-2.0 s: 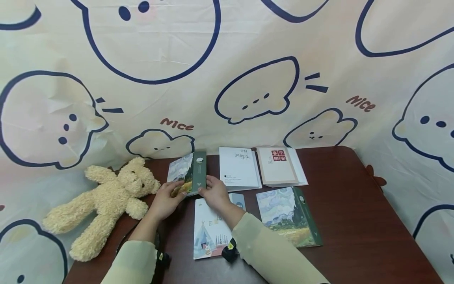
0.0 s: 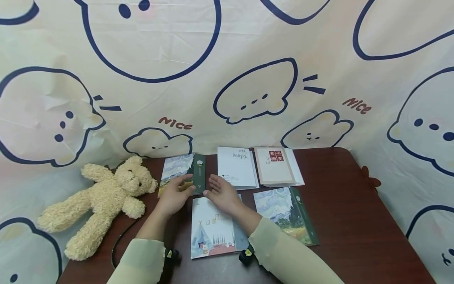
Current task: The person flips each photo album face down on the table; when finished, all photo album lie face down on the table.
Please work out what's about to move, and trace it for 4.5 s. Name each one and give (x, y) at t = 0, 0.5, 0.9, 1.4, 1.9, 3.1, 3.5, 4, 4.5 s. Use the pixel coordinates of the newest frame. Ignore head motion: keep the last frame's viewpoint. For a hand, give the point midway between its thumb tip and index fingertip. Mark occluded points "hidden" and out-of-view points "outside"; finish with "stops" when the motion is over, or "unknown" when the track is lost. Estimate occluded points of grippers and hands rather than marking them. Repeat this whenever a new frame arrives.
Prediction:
white photo album with black lettering: (237, 168) (237, 168) (237, 168) (236, 167) (236, 168) (234, 167) (231, 166) (223, 166) (217, 164)
left hand: (188, 181) (201, 180) (208, 178) (212, 178) (216, 177) (216, 177) (212, 178) (204, 176) (199, 171)
right hand: (203, 183) (212, 181) (221, 178) (232, 175) (239, 173) (239, 175) (236, 175) (228, 176) (221, 176)

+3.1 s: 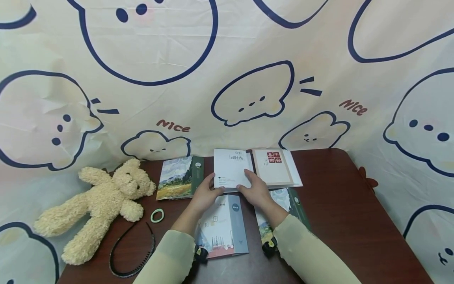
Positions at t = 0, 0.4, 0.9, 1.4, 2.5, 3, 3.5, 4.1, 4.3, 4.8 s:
white photo album with black lettering: (233, 169) (229, 168) (222, 168) (215, 166) (208, 164) (207, 164) (210, 162) (219, 162) (223, 162) (228, 165)
left hand: (214, 180) (211, 180) (203, 178) (198, 174) (199, 170) (201, 170) (202, 170) (211, 175) (215, 177) (220, 182)
right hand: (237, 177) (234, 177) (226, 178) (219, 178) (212, 179) (209, 179) (211, 172) (220, 167) (224, 166) (232, 167)

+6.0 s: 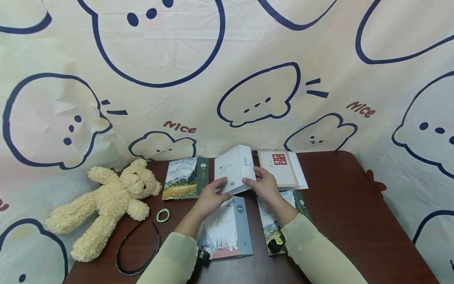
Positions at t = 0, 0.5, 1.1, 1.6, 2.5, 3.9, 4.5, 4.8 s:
left hand: (226, 186) (224, 185) (221, 185) (220, 185) (224, 183) (248, 182) (257, 183) (259, 183)
right hand: (244, 173) (243, 175) (242, 178) (241, 179) (243, 178) (263, 177) (278, 176) (284, 176)

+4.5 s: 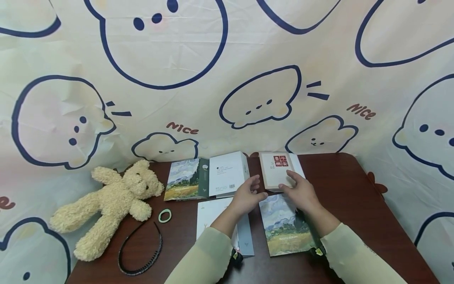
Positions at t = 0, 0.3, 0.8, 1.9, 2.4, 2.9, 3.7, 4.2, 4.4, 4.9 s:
beige photo album with red seal design: (282, 171) (281, 171) (280, 171) (276, 170) (275, 168) (273, 167) (271, 163) (264, 162) (262, 161) (259, 160)
left hand: (259, 184) (260, 184) (262, 185) (261, 184) (261, 180) (262, 177) (264, 172) (262, 169) (262, 169) (260, 172)
right hand: (279, 178) (285, 178) (288, 179) (283, 182) (281, 180) (278, 179) (273, 175) (266, 173) (264, 173) (261, 174)

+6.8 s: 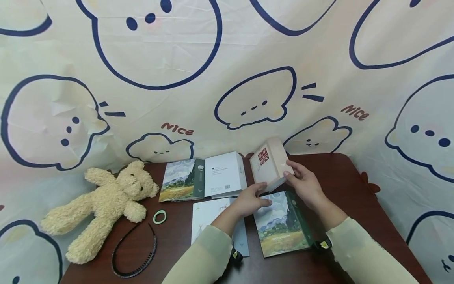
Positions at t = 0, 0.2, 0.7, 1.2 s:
right hand: (281, 166) (282, 167) (286, 172) (287, 177)

